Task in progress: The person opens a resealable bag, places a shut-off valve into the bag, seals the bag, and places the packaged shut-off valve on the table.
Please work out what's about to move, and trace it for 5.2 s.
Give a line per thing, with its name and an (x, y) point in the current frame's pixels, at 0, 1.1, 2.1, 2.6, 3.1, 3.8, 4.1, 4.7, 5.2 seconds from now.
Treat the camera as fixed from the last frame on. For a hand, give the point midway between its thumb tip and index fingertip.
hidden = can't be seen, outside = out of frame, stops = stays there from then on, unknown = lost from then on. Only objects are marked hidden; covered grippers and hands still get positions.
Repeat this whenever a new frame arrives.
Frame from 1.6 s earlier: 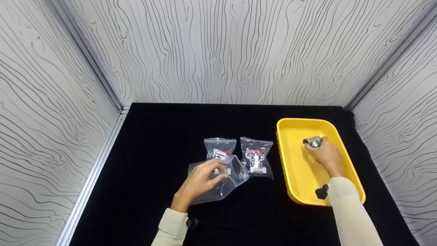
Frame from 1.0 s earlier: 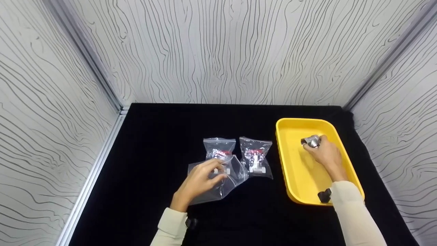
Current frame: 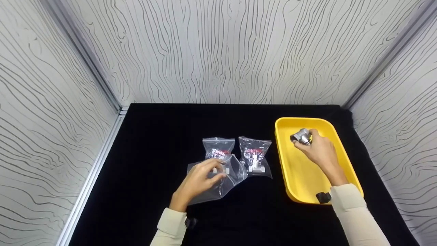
metal shut-off valve with red handwheel: (303, 137) (290, 141) (273, 148) (258, 155) (245, 166) (240, 172) (240, 176) (237, 179) (236, 180)
left hand: (228, 180) (229, 178) (232, 178) (232, 179) (232, 179) (234, 183) (235, 185) (235, 188) (235, 190)
right hand: (306, 143) (294, 149) (277, 156) (262, 164) (249, 174) (245, 180) (247, 186) (240, 187) (241, 189)

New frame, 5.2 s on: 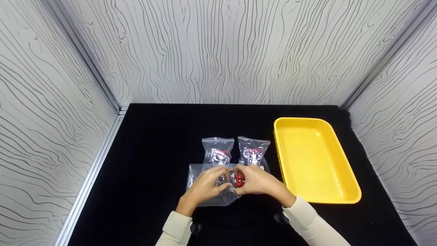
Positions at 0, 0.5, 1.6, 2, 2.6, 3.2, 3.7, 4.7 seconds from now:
clear resealable plastic bag: (213, 184) (214, 188) (215, 192) (215, 192) (216, 194) (220, 203) (219, 204) (229, 197)
left hand: (234, 189) (237, 192) (235, 192) (236, 190) (233, 171) (235, 174) (230, 180) (224, 175)
right hand: (240, 188) (241, 191) (239, 188) (236, 189) (237, 187) (237, 188) (245, 193) (250, 175)

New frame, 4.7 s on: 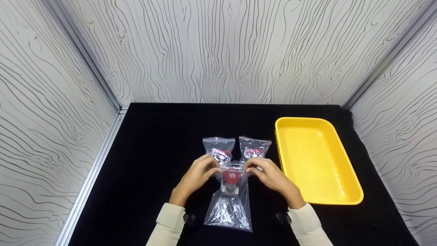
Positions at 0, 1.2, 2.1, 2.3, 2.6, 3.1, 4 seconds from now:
metal shut-off valve with red handwheel: (231, 181) (234, 191) (235, 181) (235, 179) (235, 178) (234, 181) (235, 184)
clear resealable plastic bag: (230, 197) (234, 183) (238, 173) (238, 172) (237, 174) (236, 178) (238, 180)
left hand: (225, 175) (223, 167) (226, 164) (224, 165) (225, 166) (227, 169) (228, 172)
right hand: (251, 175) (257, 167) (264, 167) (261, 165) (240, 163) (231, 168) (236, 172)

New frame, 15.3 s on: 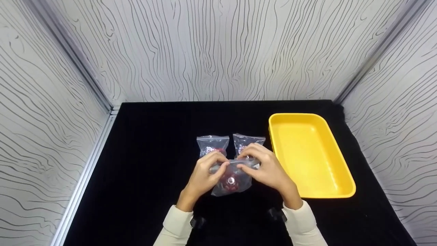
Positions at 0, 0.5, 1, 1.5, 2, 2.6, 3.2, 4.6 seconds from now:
left hand: (233, 169) (234, 169) (234, 169) (234, 169) (235, 169) (234, 168) (234, 167) (231, 187)
right hand: (244, 168) (244, 168) (243, 168) (249, 168) (255, 166) (258, 164) (259, 161) (243, 184)

